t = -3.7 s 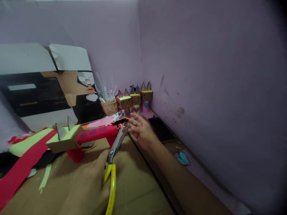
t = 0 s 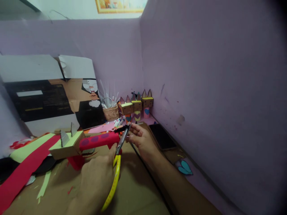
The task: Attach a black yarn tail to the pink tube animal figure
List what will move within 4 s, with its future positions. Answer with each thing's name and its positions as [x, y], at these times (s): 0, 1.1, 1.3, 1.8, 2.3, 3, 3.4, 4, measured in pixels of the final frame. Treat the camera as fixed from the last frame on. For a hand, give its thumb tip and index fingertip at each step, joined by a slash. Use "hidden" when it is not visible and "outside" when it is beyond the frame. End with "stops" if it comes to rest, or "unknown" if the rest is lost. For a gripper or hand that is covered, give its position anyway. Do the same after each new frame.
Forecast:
red and yellow handled scissors: [117, 156] [118, 157] [118, 156] [116, 157] [116, 159] [119, 159] [118, 159] [109, 161]
left hand: [112, 159]/[117, 148] [118, 162]/[123, 159] [120, 159]/[120, 164] [120, 157]/[124, 157] [124, 162]/[125, 161] [125, 158]/[121, 152] [124, 160]/[121, 151] [124, 164]/[124, 163]
right hand: [127, 136]/[127, 124] [126, 135]/[128, 125] [126, 136]/[128, 125] [123, 141]/[125, 126] [114, 144]/[121, 127] [113, 143]/[121, 132] [113, 143]/[120, 132] [115, 142]/[121, 126]

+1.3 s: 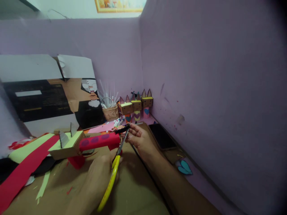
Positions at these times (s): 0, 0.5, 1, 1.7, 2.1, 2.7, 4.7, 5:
red and yellow handled scissors: [117, 156] [116, 157] [116, 159] [119, 159] [117, 159] [108, 162] [79, 158] [79, 158]
pink tube animal figure: [90, 143] [90, 143] [91, 141] [90, 141] [90, 142] [89, 142] [81, 141] [84, 141]
left hand: [119, 159]/[120, 164] [120, 157]/[124, 157] [123, 162]/[124, 161] [125, 159]/[121, 152] [124, 160]/[121, 151] [123, 165]/[124, 164] [93, 157]/[106, 141] [102, 145]/[110, 133]
right hand: [126, 136]/[127, 125] [123, 141]/[125, 126] [113, 144]/[120, 127] [113, 143]/[120, 132] [112, 143]/[120, 132] [115, 142]/[120, 126] [116, 128]/[116, 128] [117, 130]/[116, 131]

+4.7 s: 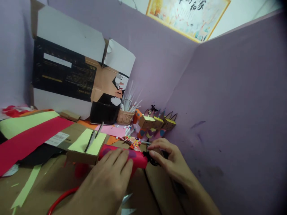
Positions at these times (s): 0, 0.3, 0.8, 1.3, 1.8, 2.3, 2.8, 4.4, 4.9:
pink tube animal figure: [110, 154] [108, 152] [107, 152] [108, 153] [104, 155] [103, 154] [102, 153] [110, 154] [113, 157]
black yarn tail: [152, 158] [149, 156] [145, 156] [145, 157] [150, 158] [147, 157] [151, 157] stops
left hand: [115, 180]/[132, 162] [121, 162]/[132, 148] [124, 159]/[133, 151] [123, 162]/[132, 153] [122, 164]/[131, 159] [122, 167]/[131, 158] [121, 162]/[131, 156] [130, 173]/[142, 159] unknown
right hand: [150, 151]/[148, 151] [147, 152]/[146, 154] [147, 153]/[143, 158] [149, 156]/[141, 159] [145, 158]/[145, 161] [145, 152]/[144, 154] [150, 159]/[148, 149] [170, 156]/[171, 150] [166, 160]/[167, 151]

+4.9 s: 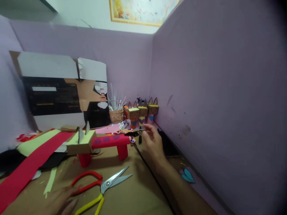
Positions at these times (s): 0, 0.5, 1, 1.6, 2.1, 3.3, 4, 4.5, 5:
black yarn tail: [133, 134] [133, 140] [132, 139] [133, 137] [133, 136] [133, 138] [134, 138] [134, 136] [133, 141]
right hand: [143, 134]/[144, 127] [122, 147]/[123, 133] [125, 145]/[126, 136] [124, 144]/[125, 136] [126, 142]/[126, 137] [124, 145]/[126, 138] [125, 145]/[125, 139] [126, 145]/[127, 135] [125, 147]/[124, 136]

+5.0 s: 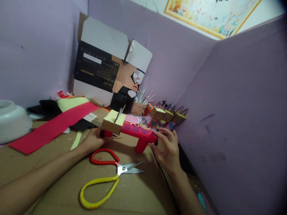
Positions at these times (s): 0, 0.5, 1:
pink tube animal figure: [128, 129] [128, 129] [121, 125]
black yarn tail: [157, 139] [157, 138] [154, 131]
left hand: [114, 137]/[111, 135] [114, 137]/[111, 134] [108, 130]/[106, 128]
right hand: [150, 142]/[154, 132] [153, 141]/[157, 133] [174, 134]/[171, 131]

